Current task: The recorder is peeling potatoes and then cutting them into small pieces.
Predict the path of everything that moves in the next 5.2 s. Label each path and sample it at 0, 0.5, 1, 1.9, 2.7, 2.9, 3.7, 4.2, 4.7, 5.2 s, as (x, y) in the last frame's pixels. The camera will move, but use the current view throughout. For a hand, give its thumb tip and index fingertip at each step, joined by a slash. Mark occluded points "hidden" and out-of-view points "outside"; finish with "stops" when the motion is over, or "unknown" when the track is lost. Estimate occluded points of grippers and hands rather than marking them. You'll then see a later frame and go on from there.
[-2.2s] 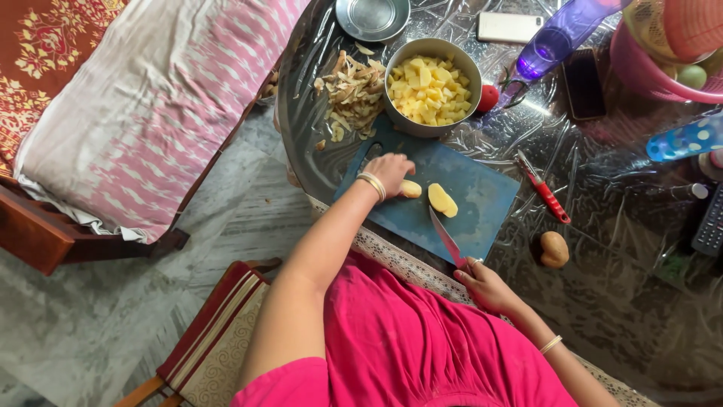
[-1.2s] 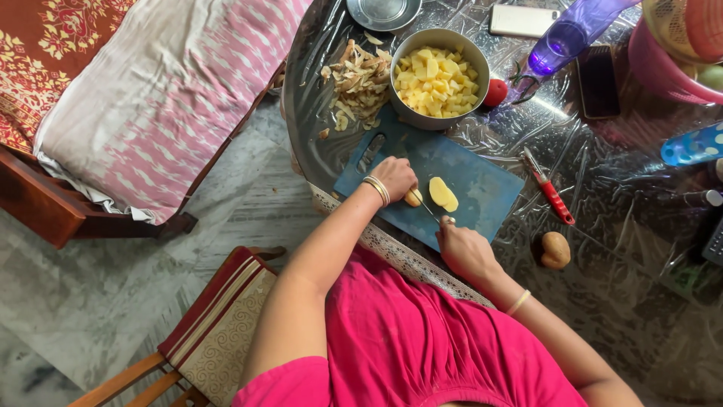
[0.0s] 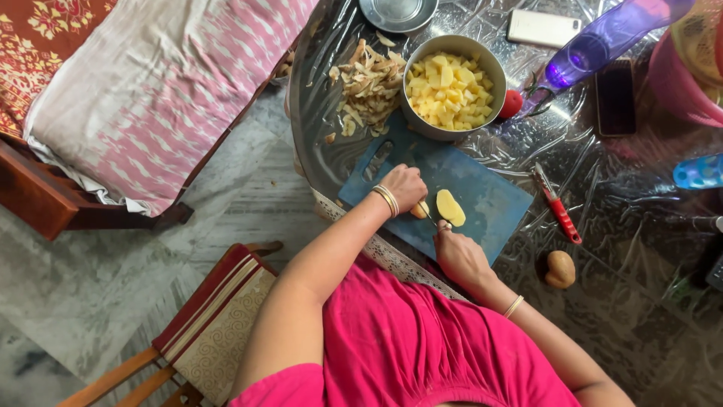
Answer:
red-handled kitchen knife: (434, 223) (423, 242) (420, 237) (418, 237) (451, 252) (444, 239) (436, 232) (442, 246) (444, 215) (426, 199)
peeled potato half: (419, 209) (405, 222) (403, 219) (400, 212) (416, 203) (419, 201) (426, 215) (428, 215) (419, 185) (419, 184)
left hand: (419, 197)/(417, 200) (400, 222)/(401, 218) (398, 211)/(400, 214) (398, 217)/(391, 213) (404, 196)/(415, 184) (403, 197)/(417, 189) (421, 206)/(420, 204) (424, 218)/(427, 210) (418, 194)/(415, 182) (416, 192)/(416, 185)
right hand: (436, 235)/(444, 233) (433, 259)/(442, 255) (428, 250)/(435, 247) (428, 265)/(435, 262) (459, 286)/(469, 284) (449, 262)/(459, 260) (441, 242)/(444, 231) (452, 271)/(457, 261) (447, 241)/(457, 239) (434, 220)/(439, 215)

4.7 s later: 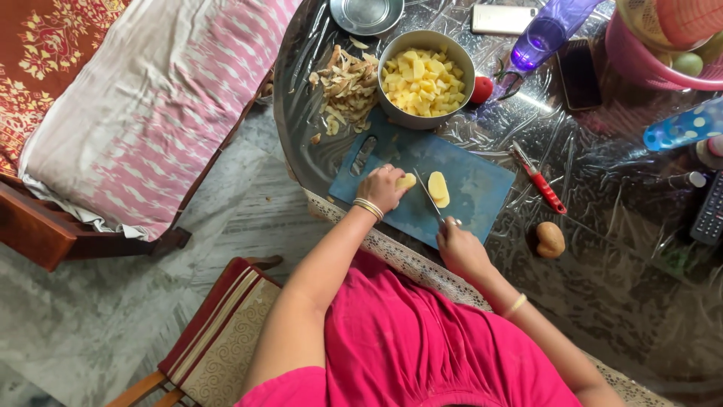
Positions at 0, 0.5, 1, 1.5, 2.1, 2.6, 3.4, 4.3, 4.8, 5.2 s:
red-handled kitchen knife: (434, 207) (415, 193) (428, 208) (412, 198) (430, 232) (448, 246) (442, 240) (450, 241) (449, 239) (465, 245)
peeled potato half: (407, 181) (407, 180) (410, 182) (409, 184) (408, 184) (411, 155) hidden hidden hidden hidden
left hand: (407, 189)/(403, 178) (405, 188)/(404, 181) (406, 191)/(401, 185) (402, 193)/(399, 187) (409, 183)/(423, 178) (417, 171)/(414, 149) (405, 207)/(408, 208) (416, 113)/(418, 114) (402, 169)/(401, 167) (440, 199)/(453, 169)
right hand: (439, 232)/(448, 230) (425, 213)/(429, 208) (436, 237)/(444, 230) (419, 217)/(427, 212) (440, 260)/(448, 257) (453, 277)/(461, 275) (448, 270)/(458, 269) (453, 272)/(461, 269) (452, 270)/(461, 268) (463, 278)/(471, 272)

